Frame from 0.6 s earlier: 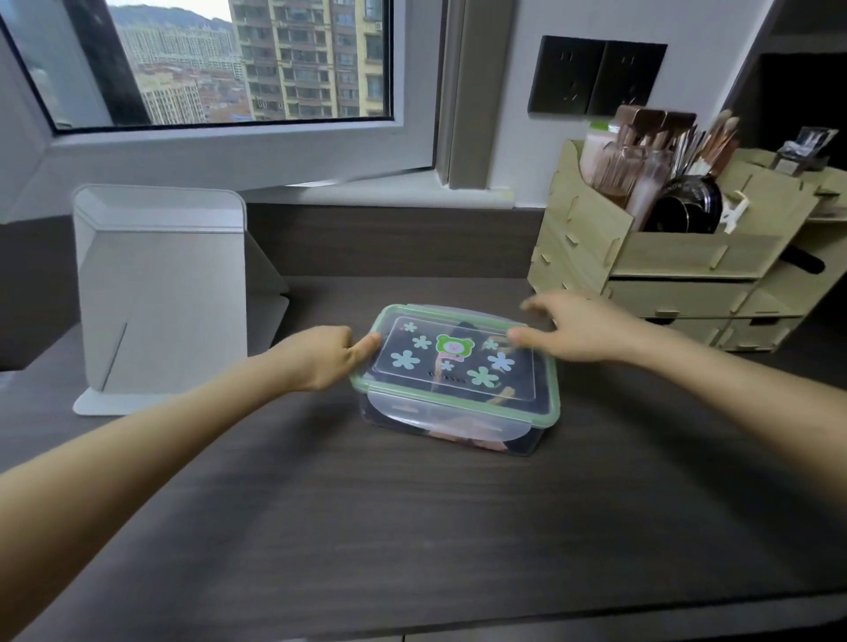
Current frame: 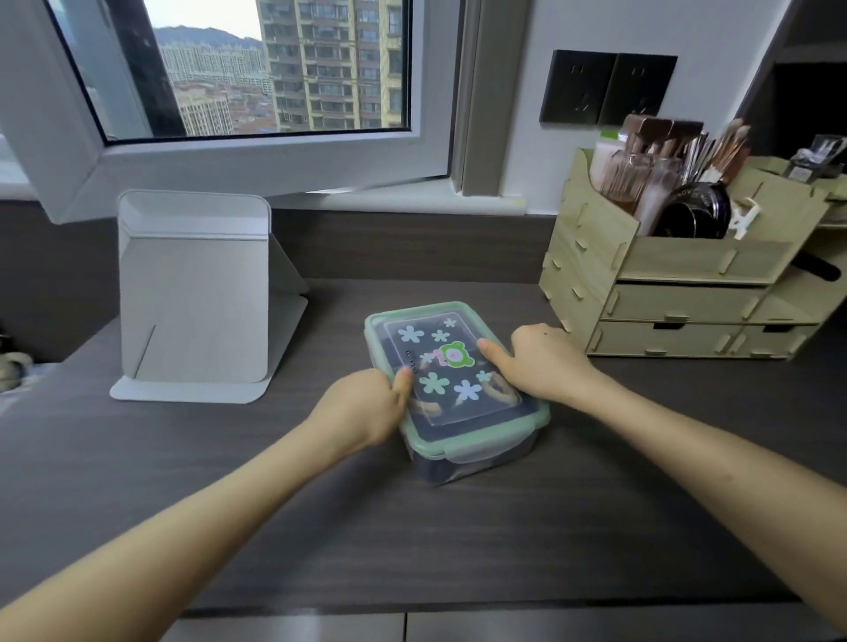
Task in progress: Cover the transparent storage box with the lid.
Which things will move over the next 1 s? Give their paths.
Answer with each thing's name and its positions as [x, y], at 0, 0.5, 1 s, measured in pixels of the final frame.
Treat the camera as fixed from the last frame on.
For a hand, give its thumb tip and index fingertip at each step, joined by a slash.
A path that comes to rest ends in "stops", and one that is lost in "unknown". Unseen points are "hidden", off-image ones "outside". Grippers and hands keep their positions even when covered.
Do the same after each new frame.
transparent storage box with green-rimmed floral lid: [457, 388] [458, 347] [463, 298]
left hand: [405, 358]/[382, 402] [443, 339]/[452, 394] [420, 307]/[417, 300]
right hand: [478, 335]/[525, 365] [492, 308]/[507, 319] [498, 313]/[486, 290]

